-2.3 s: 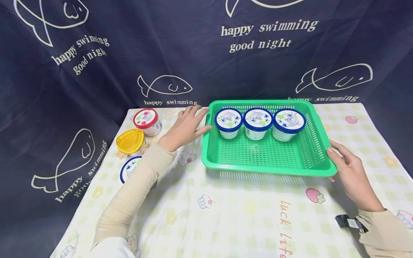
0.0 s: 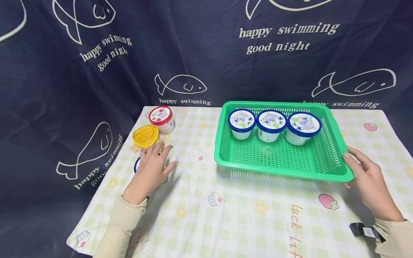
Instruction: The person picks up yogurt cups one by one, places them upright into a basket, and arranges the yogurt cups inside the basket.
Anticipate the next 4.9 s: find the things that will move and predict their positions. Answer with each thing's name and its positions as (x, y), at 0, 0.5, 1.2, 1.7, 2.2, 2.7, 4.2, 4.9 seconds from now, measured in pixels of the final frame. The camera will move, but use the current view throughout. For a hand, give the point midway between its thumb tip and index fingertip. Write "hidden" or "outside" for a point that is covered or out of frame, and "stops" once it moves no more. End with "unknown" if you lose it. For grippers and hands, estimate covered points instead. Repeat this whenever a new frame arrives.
blue-lidded yogurt cup: (147, 168) (147, 168) (153, 166) (154, 166) (167, 154) (172, 148) (198, 131) (224, 126)
left hand: (178, 155) (169, 158) (165, 160) (167, 160) (180, 153) (186, 146) (212, 130) (240, 126)

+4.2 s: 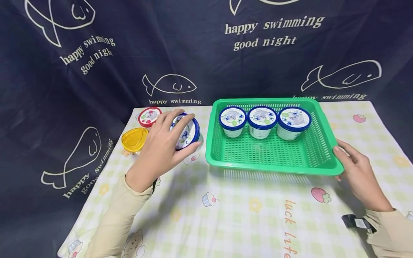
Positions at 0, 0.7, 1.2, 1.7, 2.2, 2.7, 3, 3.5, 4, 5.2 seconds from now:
blue-lidded yogurt cup: (185, 132) (210, 126) (228, 131) (232, 134) (232, 139) (231, 142) (232, 144) (233, 144) (236, 146) (234, 148)
left hand: (200, 130) (228, 125) (246, 130) (249, 133) (248, 139) (248, 142) (249, 144) (250, 146) (249, 148) (218, 130)

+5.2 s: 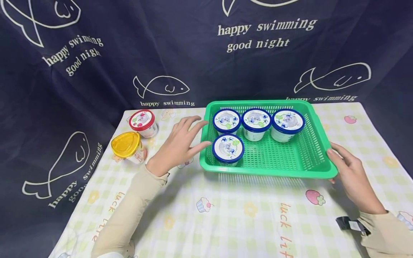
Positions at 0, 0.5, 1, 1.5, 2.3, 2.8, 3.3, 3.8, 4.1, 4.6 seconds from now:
yellow-lidded yogurt cup: (128, 148) (128, 148) (128, 148) (128, 148) (129, 145) (130, 145) (130, 145) (135, 144) (140, 142) (148, 137)
left hand: (212, 134) (190, 136) (160, 132) (146, 132) (137, 135) (138, 136) (139, 138) (143, 135) (149, 134) (157, 127)

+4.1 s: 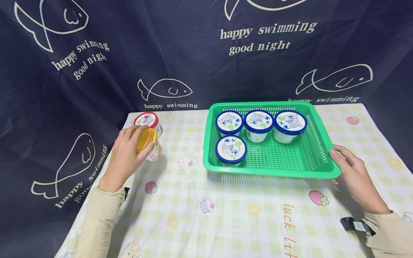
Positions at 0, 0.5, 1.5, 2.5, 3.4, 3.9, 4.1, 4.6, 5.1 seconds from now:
yellow-lidded yogurt cup: (145, 142) (154, 136) (177, 130) (203, 125) (241, 122) (259, 130) (266, 135) (273, 146) (272, 152)
left hand: (154, 135) (162, 128) (186, 123) (214, 119) (255, 117) (275, 126) (282, 133) (291, 146) (291, 156)

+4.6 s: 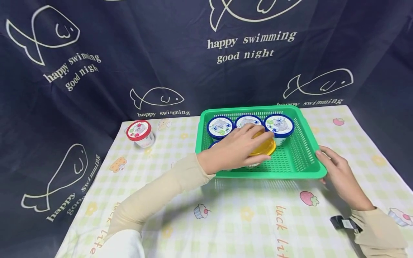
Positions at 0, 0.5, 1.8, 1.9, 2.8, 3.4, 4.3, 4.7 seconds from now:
left hand: (277, 148) (278, 157) (277, 157) (276, 155) (249, 145) (232, 138) (209, 133) (199, 131)

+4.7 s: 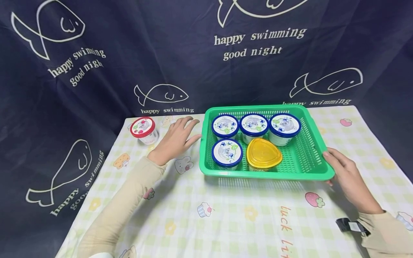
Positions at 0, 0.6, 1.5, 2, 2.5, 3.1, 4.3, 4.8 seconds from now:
red-lidded yogurt cup: (145, 131) (145, 131) (145, 131) (146, 130) (145, 130) (146, 130) (162, 119) (171, 112)
left hand: (204, 129) (186, 126) (160, 122) (155, 122) (155, 122) (155, 122) (173, 111) (183, 107)

